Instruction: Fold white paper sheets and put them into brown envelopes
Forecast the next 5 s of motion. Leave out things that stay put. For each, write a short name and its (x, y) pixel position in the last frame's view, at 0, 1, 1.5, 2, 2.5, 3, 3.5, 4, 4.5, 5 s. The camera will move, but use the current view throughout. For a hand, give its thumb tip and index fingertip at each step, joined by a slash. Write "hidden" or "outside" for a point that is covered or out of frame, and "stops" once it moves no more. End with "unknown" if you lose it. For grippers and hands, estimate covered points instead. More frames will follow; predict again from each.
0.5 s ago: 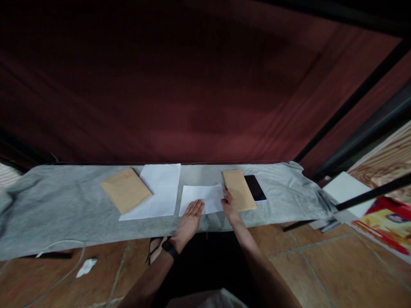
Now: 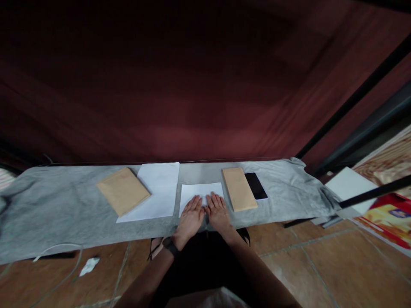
folded white paper sheet: (202, 198) (202, 198) (202, 199) (202, 199) (201, 199) (202, 198) (202, 199) (203, 199) (203, 199) (202, 182)
left hand: (203, 210)/(204, 199) (198, 202)/(197, 190) (206, 212)/(207, 200) (210, 223)/(208, 208) (210, 227)/(209, 210) (207, 222)/(205, 205) (201, 216)/(197, 201) (202, 199)/(197, 189) (191, 201)/(188, 198) (187, 191)/(189, 188)
right hand: (206, 208)/(207, 197) (206, 197)/(208, 187) (209, 199)/(211, 188) (204, 202)/(200, 194) (202, 194)/(200, 187) (210, 216)/(212, 201) (213, 220)/(217, 204) (213, 220)/(217, 204) (213, 219)/(217, 204) (217, 209)/(219, 194)

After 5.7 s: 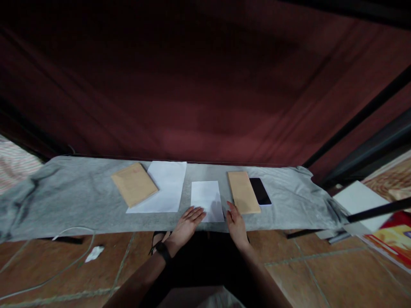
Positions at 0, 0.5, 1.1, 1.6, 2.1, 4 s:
left hand: (195, 221)/(208, 216) (195, 222)/(207, 215) (195, 221)/(206, 214) (207, 213)/(210, 205) (208, 196)/(210, 188) (187, 225)/(199, 214)
right hand: (227, 211)/(226, 201) (201, 207)/(197, 201) (206, 201)/(204, 194) (213, 227)/(208, 213) (213, 226)/(209, 213) (221, 223)/(213, 216)

